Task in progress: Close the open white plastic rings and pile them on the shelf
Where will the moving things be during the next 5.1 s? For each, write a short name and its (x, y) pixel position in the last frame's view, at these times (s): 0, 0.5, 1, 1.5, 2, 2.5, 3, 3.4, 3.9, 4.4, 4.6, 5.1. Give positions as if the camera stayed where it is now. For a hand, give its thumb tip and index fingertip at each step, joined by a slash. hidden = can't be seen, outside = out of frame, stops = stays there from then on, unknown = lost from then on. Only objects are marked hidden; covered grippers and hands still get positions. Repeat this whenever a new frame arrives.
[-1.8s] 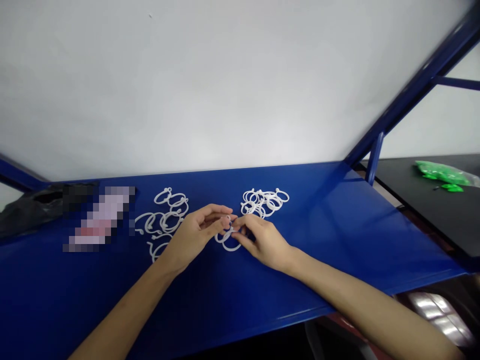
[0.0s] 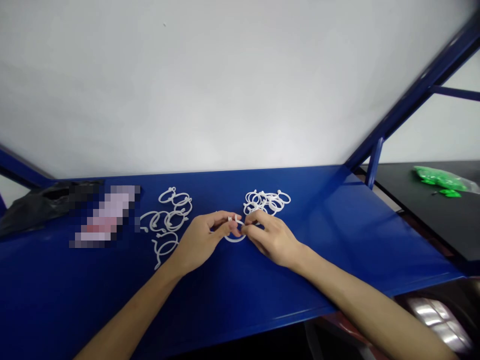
white plastic ring: (235, 231) (237, 228) (238, 232) (270, 207) (271, 215) (271, 216) hidden hidden hidden hidden hidden hidden
white plastic ring: hidden hidden (218, 218) (218, 218) (214, 223) (217, 224) (231, 221) (241, 227) (269, 212) (272, 211) hidden hidden
left hand: (238, 220)/(241, 222) (236, 219)/(239, 217) (236, 227)/(243, 219) (229, 217)/(230, 202) (213, 215)/(213, 215) (215, 215)/(212, 220) (223, 213)/(220, 219) (237, 221)/(242, 223) (218, 207)/(220, 196) (191, 208)/(193, 203) (194, 206)/(193, 200) (189, 207)/(192, 197)
right hand: (248, 230)/(242, 233) (247, 229)/(240, 229) (249, 236)/(241, 239) (266, 203)/(263, 202) (270, 211)/(264, 211) (274, 213)/(263, 209) (251, 224)/(249, 213) (251, 228)/(244, 231) (263, 205)/(258, 205) (267, 205)/(265, 207) (269, 203)/(265, 203) (258, 214)/(255, 215)

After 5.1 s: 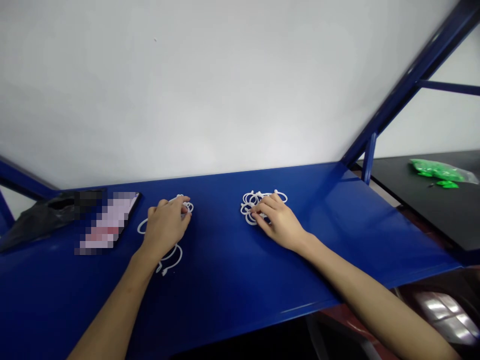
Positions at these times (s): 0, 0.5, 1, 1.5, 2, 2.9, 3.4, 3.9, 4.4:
white plastic ring: hidden (185, 210) (212, 218) (233, 223) (235, 222) (235, 220) (235, 220) (239, 217) (238, 222)
white plastic ring: hidden (182, 205) (210, 214) (228, 223) (228, 222) (229, 222) (231, 220) (232, 218) (226, 225)
white plastic ring: hidden (180, 199) (206, 207) (224, 225) (224, 231) (224, 230) (230, 232) (215, 223) (210, 223)
left hand: (188, 211)/(191, 201) (174, 197)/(174, 192) (201, 202)/(204, 198) (222, 214)/(223, 213) (223, 223)/(224, 229) (223, 224)/(226, 231) (227, 226)/(230, 234) (210, 218)/(212, 219) (222, 215)/(226, 214)
right hand: (254, 214)/(252, 215) (250, 221)/(246, 222) (234, 238)/(230, 227) (238, 229)/(237, 222) (243, 224)/(242, 221) (244, 224)/(244, 223) stops

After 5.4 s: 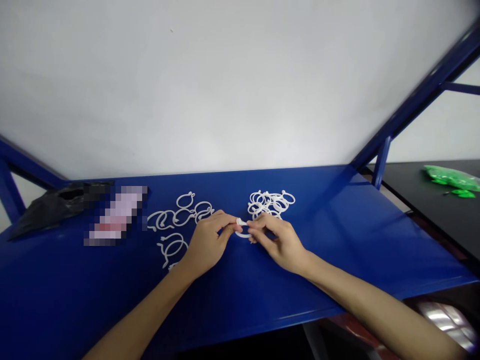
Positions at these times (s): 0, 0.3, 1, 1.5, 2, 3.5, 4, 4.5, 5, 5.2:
white plastic ring: (243, 229) (244, 232) (290, 196) (289, 199) hidden hidden hidden hidden hidden hidden
white plastic ring: (204, 210) (204, 210) (204, 210) (208, 212) (221, 222) (260, 214) (291, 204) stops
white plastic ring: (205, 218) (205, 218) (205, 218) (205, 218) (214, 216) (224, 224) (224, 224) (223, 226) (240, 239) (244, 230)
left hand: (235, 221)/(240, 230) (237, 224)/(241, 234) (201, 212)/(209, 207) (205, 216)/(212, 209) (219, 215)/(223, 211) (242, 222)/(245, 221) (217, 216)/(220, 213) (223, 215)/(224, 217) (244, 232)/(243, 238) (235, 217)/(241, 222)
right hand: (253, 230)/(249, 233) (255, 236)/(248, 239) (294, 190)/(291, 189) (289, 191)/(289, 188) (249, 231)/(243, 224) (266, 210)/(257, 206) (294, 198)/(287, 200) (288, 193)/(282, 190) (249, 239)/(243, 236) (252, 231)/(248, 227)

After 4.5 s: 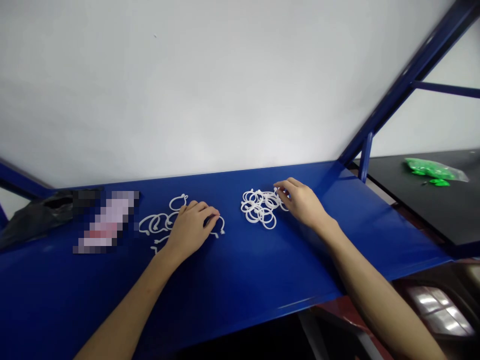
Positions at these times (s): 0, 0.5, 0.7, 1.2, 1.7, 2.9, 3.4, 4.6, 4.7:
white plastic ring: (216, 225) (230, 235) (234, 226) (234, 228) (234, 234) (286, 204) hidden (292, 209) (292, 209)
white plastic ring: (178, 203) (178, 203) (178, 203) (178, 203) (178, 203) (185, 204) (203, 202) (239, 227) (239, 226)
left hand: (217, 215)/(218, 217) (237, 229)/(237, 236) (228, 216)/(235, 220) (235, 222)/(240, 222) (235, 227)/(245, 226) (189, 205)/(191, 201) (204, 202)/(209, 194) (236, 222)/(239, 227) (236, 220)/(240, 223)
right hand: (279, 190)/(274, 187) (241, 236)/(236, 233) (244, 228)/(240, 224) (245, 230)/(240, 231) (248, 239)/(242, 243) (281, 203)/(275, 203) (271, 201)/(263, 198) (249, 232)/(239, 230) (248, 230)/(237, 227)

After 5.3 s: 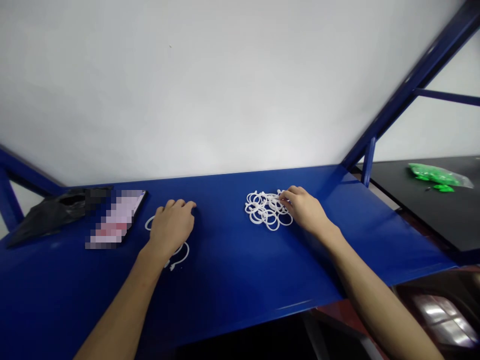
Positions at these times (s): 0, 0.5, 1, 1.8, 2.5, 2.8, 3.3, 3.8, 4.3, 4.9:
white plastic ring: (183, 219) (185, 218) (231, 216) (244, 226) (246, 226) (250, 222) (277, 204) hidden hidden hidden
white plastic ring: (165, 223) (165, 223) (165, 223) (165, 223) (165, 223) (165, 223) (169, 220) (186, 215) (231, 233) (232, 241)
left hand: (189, 212)/(194, 206) (186, 214)/(197, 211) (227, 212)/(223, 209) (238, 222)/(237, 226) (236, 223)/(236, 224) (242, 222)/(241, 219) (167, 220)/(177, 214) (182, 209)/(179, 211) (225, 228)/(220, 237) (229, 238)/(226, 251)
right hand: (282, 200)/(280, 200) (280, 197)/(275, 195) (248, 228)/(244, 214) (253, 230)/(243, 224) (251, 232)/(240, 223) (253, 222)/(244, 217) (267, 199)/(266, 193) (265, 202)/(263, 188) (241, 236)/(235, 232) (241, 246)/(231, 248)

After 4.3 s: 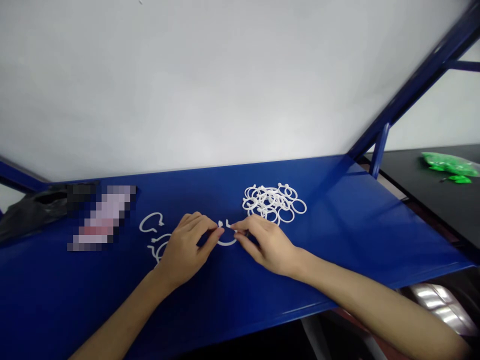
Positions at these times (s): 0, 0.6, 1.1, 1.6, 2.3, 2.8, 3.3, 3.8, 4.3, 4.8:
white plastic ring: (227, 234) (227, 244) (247, 220) (283, 203) hidden hidden hidden hidden hidden hidden
white plastic ring: (151, 222) (151, 222) (151, 222) (155, 220) (176, 214) (228, 237) (228, 239) (227, 242) (231, 243) (319, 201)
left hand: (220, 227)/(215, 237) (225, 238)/(222, 252) (203, 218)/(211, 214) (160, 215)/(167, 209) (172, 208)/(171, 210) (217, 231)/(211, 244) (222, 232)/(223, 238) (223, 234)/(222, 244) (224, 235)/(224, 244) (154, 244)/(173, 226)
right hand: (238, 237)/(232, 232) (238, 249)/(227, 250) (252, 215)/(243, 213) (281, 203)/(273, 204) (265, 207)/(255, 204) (237, 236)/(236, 234) (235, 241)/(236, 232) (239, 238)/(225, 232) (237, 239)/(223, 232) (304, 193)/(301, 189)

